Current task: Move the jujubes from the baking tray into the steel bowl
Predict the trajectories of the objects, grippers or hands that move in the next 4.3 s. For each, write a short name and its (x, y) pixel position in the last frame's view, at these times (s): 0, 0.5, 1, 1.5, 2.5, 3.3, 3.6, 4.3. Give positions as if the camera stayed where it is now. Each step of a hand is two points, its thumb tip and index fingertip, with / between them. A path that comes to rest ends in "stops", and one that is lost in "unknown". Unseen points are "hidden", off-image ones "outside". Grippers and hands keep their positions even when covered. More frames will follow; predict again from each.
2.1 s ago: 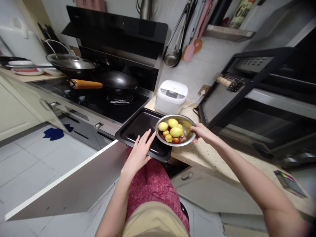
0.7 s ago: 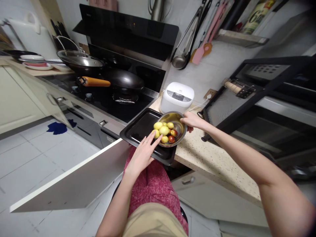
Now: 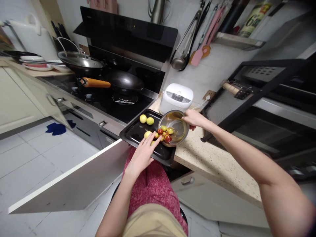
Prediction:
steel bowl: (174, 128) (181, 124) (197, 142) (194, 153) (192, 154) stops
small yellow jujube: hidden (159, 148) (159, 148) (162, 148) (197, 160) (192, 154) (193, 154) (195, 155)
small yellow jujube: (170, 131) (169, 142) stops
left hand: (152, 156)/(163, 136) (152, 156)/(162, 136) (162, 157)/(164, 147) (161, 152)/(164, 147) (195, 170)/(193, 158) (174, 163)/(187, 155) (174, 166)/(185, 154) (167, 147)/(173, 144)
right hand: (183, 120)/(184, 125) (192, 117)/(193, 122) (211, 145)/(212, 147) (205, 158)/(207, 161) (198, 165)/(196, 155) (195, 157)/(192, 154) (197, 157)/(194, 153) (212, 179)/(210, 172)

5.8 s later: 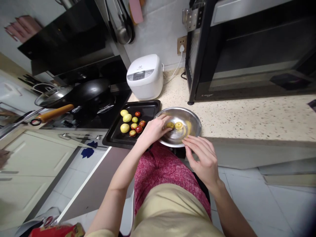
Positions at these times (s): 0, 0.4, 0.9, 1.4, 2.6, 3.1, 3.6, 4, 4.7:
red and yellow jujube: (132, 133) (131, 133) (133, 133) (149, 136) (181, 134) (180, 133) (182, 131) stops
red jujube with yellow patch: (139, 129) (139, 129) (139, 129) (139, 129) (139, 129) (139, 129) (139, 130) (139, 130) (154, 128)
left hand: (170, 128)/(173, 119) (136, 132)/(136, 126) (135, 137)/(133, 130) (152, 141)/(150, 132) (172, 150)/(175, 142) (172, 149)/(176, 142) (141, 133)/(145, 127) (141, 133)/(142, 128) (158, 132)/(158, 126)
right hand: (187, 147)/(182, 143) (187, 147)/(182, 143) (187, 147)/(182, 144) (179, 148)/(173, 144) (181, 134)/(176, 135) (182, 131)/(179, 135) (179, 142)/(177, 140) stops

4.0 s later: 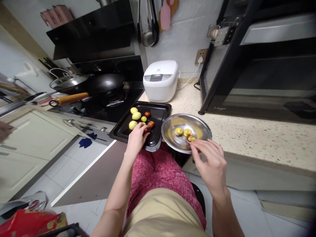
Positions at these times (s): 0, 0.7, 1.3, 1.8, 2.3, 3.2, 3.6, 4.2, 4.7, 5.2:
red jujube with yellow patch: (147, 130) (167, 130) (176, 133) stops
reddish brown jujube: (151, 124) (151, 124) (151, 124) (151, 124) (157, 128) (172, 136) (180, 141) (179, 138) stops
left hand: (149, 133)/(150, 128) (169, 134)/(170, 129) (175, 137)/(177, 130) (175, 131)/(176, 126) (151, 130)/(155, 124) (177, 142)/(174, 134) (183, 147)/(180, 138) (177, 152)/(180, 144) (171, 146)/(174, 131) (147, 130)/(146, 122)
right hand: (191, 147)/(190, 147) (190, 148)/(188, 148) (192, 148)/(191, 148) (192, 148)/(190, 148) (191, 148)/(188, 148) (185, 148)/(182, 142) (181, 146)/(178, 135) (181, 142)/(176, 136) (181, 140)/(179, 137) (187, 142)/(184, 142)

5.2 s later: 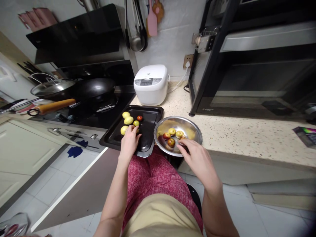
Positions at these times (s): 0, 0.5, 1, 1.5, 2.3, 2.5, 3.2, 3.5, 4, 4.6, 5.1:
yellow-green jujube with red patch: (135, 130) (151, 137) (175, 145) (180, 145) stops
small green jujube: (136, 123) (136, 123) (136, 123) (136, 123) (136, 123) (136, 123) (138, 126) (142, 127) (172, 134) (178, 137) (177, 137)
left hand: (139, 134)/(139, 127) (154, 141)/(156, 133) (172, 152)/(178, 141) (179, 159)/(180, 146) (172, 154)/(175, 144) (149, 135)/(151, 126) (137, 130)/(140, 125) (142, 131)/(143, 127) (170, 137)/(176, 133) (176, 138)/(178, 138) (176, 135)/(177, 132)
right hand: (179, 144)/(177, 144) (181, 144)/(176, 143) (174, 148)/(172, 141) (180, 145)/(177, 142) (183, 140)/(181, 140) (188, 142)/(185, 141) (187, 144)/(185, 144) (189, 145)/(186, 145) stops

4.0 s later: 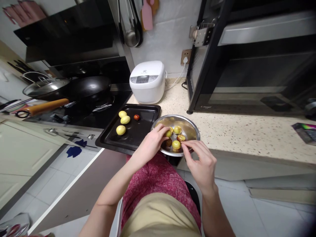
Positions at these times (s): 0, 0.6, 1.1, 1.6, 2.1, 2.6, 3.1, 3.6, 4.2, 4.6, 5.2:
small green jujube: (168, 133) (175, 136) stops
dark red jujube: (137, 117) (137, 117) (137, 117) (137, 117) (137, 117) (163, 131) (169, 141) (171, 145) stops
left hand: (167, 136)/(173, 132) (174, 136)/(175, 137) (173, 134)/(174, 130) (139, 119)/(142, 117) (136, 119)/(140, 119) (165, 135)/(169, 128) (170, 144)/(174, 138) (172, 147)/(176, 144) (174, 162)/(176, 149) (172, 155)/(173, 142) (165, 154)/(169, 142)
right hand: (184, 146)/(181, 145) (187, 146)/(183, 147) (186, 146)/(183, 146) (185, 146)/(182, 144) (169, 146)/(168, 138) (177, 145)/(175, 139) (177, 149)/(173, 145) (177, 150)/(171, 147) (182, 148)/(175, 141) (178, 149)/(172, 142) (175, 143)/(172, 134)

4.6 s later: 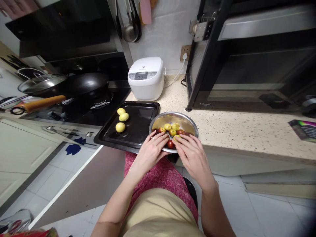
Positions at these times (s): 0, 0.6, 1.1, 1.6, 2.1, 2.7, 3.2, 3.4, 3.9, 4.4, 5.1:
large pale yellow jujube: (120, 127) (120, 127) (120, 127) (120, 126) (131, 125) (163, 127) (167, 127) stops
left hand: (171, 152)/(172, 139) (164, 151)/(168, 139) (156, 147)/(158, 132) (125, 130)/(124, 122) (134, 128)/(133, 121) (164, 133)/(169, 123) (169, 132)/(173, 119) (170, 132)/(171, 122) (170, 133)/(172, 121) (157, 123)/(156, 110) (126, 122)/(127, 115)
right hand: (177, 146)/(171, 139) (174, 139)/(170, 131) (174, 144)/(168, 136) (174, 147)/(170, 139) (177, 146)/(172, 139) stops

